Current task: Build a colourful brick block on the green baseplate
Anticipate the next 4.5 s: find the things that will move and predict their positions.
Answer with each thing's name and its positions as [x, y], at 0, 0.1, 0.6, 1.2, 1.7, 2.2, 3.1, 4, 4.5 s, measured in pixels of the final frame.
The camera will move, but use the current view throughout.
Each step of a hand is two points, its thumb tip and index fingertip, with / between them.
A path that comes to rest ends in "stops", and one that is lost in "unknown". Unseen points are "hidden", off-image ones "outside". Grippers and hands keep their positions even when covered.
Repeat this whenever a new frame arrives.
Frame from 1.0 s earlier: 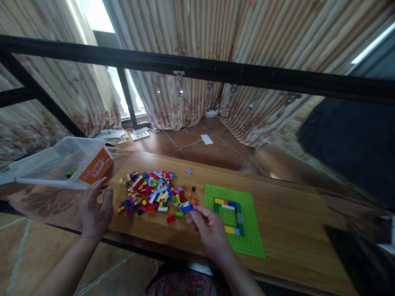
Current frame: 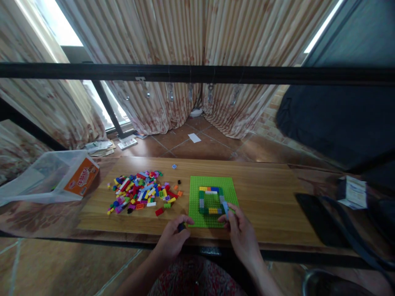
long light blue brick: [225, 206] [226, 204] [220, 196] [217, 195] [218, 194] [218, 194] [219, 197] stops
right hand: [229, 212]/[224, 206] [231, 207]/[227, 207] [223, 194]/[225, 197] [219, 198]/[223, 204] [220, 196]/[224, 202] [219, 196]/[222, 201] [219, 190]/[224, 190] [219, 196]/[222, 191] [218, 199]/[218, 194]

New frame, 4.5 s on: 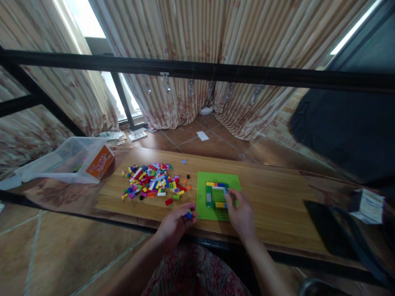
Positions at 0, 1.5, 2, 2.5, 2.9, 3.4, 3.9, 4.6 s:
blue brick with pale strip: [189, 215] [186, 224] [160, 201] [160, 199] [161, 196] hidden hidden hidden
small lime green brick: [192, 216] [193, 224] [184, 199] [176, 197] stops
long red brick: [181, 187] [181, 187] [181, 187] [180, 188] [183, 183] [212, 189] stops
left hand: [190, 212]/[194, 207] [187, 229]/[187, 228] [160, 206]/[164, 199] [160, 206]/[163, 197] [159, 204]/[162, 196] [169, 202]/[171, 196] [167, 204]/[170, 198] [167, 204]/[169, 199]
right hand: [226, 196]/[225, 192] [192, 226]/[192, 220] [185, 201]/[183, 195] [182, 189]/[180, 190] [187, 187]/[186, 188] [214, 192]/[214, 191] [214, 192]/[212, 191] [211, 191]/[209, 190]

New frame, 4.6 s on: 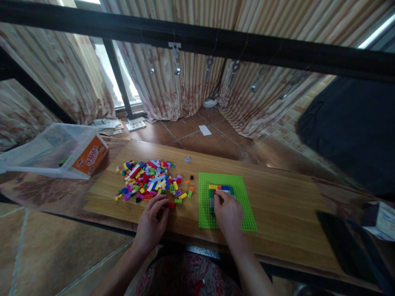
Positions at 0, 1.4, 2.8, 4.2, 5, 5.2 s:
left hand: [167, 209]/[170, 203] [218, 210]/[218, 198] [166, 216]/[169, 203] [162, 209]/[168, 202] [131, 196]/[130, 188] [133, 195]/[134, 188]
right hand: [218, 196]/[215, 194] [250, 212]/[246, 208] [230, 221]/[232, 211] [232, 226]/[237, 211] stops

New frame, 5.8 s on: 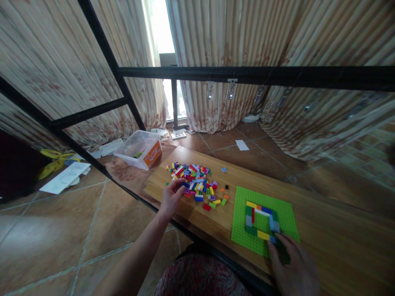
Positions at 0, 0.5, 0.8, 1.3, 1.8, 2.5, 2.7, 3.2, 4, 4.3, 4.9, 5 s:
dark blue brick: [185, 185] [222, 209] [222, 214] [210, 209] [240, 232] [258, 224] [257, 224] [256, 223] [258, 224] [264, 225] [259, 225] [259, 225]
small purple brick: [186, 190] [224, 215] [221, 221] [218, 206] stops
left hand: [186, 186]/[186, 180] [221, 214]/[218, 207] [222, 216]/[219, 212] [209, 207]/[206, 213] [240, 225]/[235, 234] [244, 232]/[246, 224] [245, 235]/[249, 224] [245, 238]/[250, 224] [248, 242]/[252, 225] [247, 243]/[253, 225] stops
right hand: [270, 246]/[276, 235] [239, 226]/[237, 216] [227, 223]/[224, 214] [221, 212]/[220, 199] [245, 237]/[237, 228] [262, 227]/[257, 224] [263, 227]/[258, 224] [262, 227]/[256, 226] [264, 227]/[258, 227] [270, 228]/[265, 229] [264, 226]/[258, 226] [264, 226]/[258, 225]

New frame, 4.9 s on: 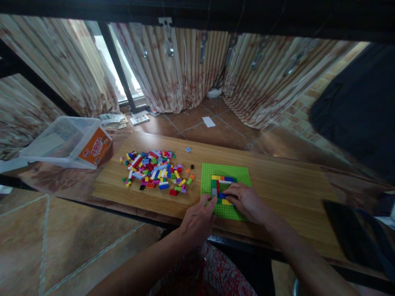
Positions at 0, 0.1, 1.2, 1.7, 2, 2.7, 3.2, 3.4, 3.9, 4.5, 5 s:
dark blue brick: [222, 196] [222, 196] [232, 196] [231, 195] [234, 197] [232, 197] stops
left hand: [212, 216]/[218, 198] [213, 216]/[219, 198] [216, 179]/[217, 178] [222, 186]/[226, 182] [229, 196]/[229, 199] [228, 194]/[226, 201] [218, 191]/[220, 187] [205, 196]/[209, 192] [201, 206]/[205, 200] [229, 215]/[231, 198] [225, 206]/[230, 201]
right hand: [226, 196]/[221, 197] [226, 196]/[221, 196] [238, 198]/[233, 195] [236, 198]/[231, 194] [241, 192]/[238, 190] [234, 193]/[238, 194] [245, 183]/[240, 185] [238, 180]/[236, 172] [238, 182]/[241, 173] [235, 194]/[245, 181] [234, 195]/[243, 179]

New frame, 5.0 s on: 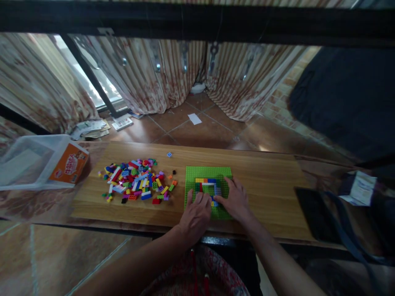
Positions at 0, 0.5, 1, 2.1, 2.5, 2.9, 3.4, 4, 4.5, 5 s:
left hand: [208, 208]/[213, 202] [176, 218]/[182, 208] [159, 217]/[164, 210] [203, 213]/[203, 195] [202, 210]/[203, 197] [198, 214]/[200, 195] [173, 223]/[179, 214] [148, 218]/[152, 213] [152, 214]/[156, 205] [140, 208]/[142, 199]
right hand: [217, 195]/[225, 178] [227, 194]/[229, 186] [196, 211]/[194, 206] [206, 193]/[201, 185] [203, 194]/[198, 187] [230, 204]/[223, 194] [204, 234]/[197, 230] [166, 212]/[162, 210] [169, 200]/[167, 196] [147, 201]/[145, 200]

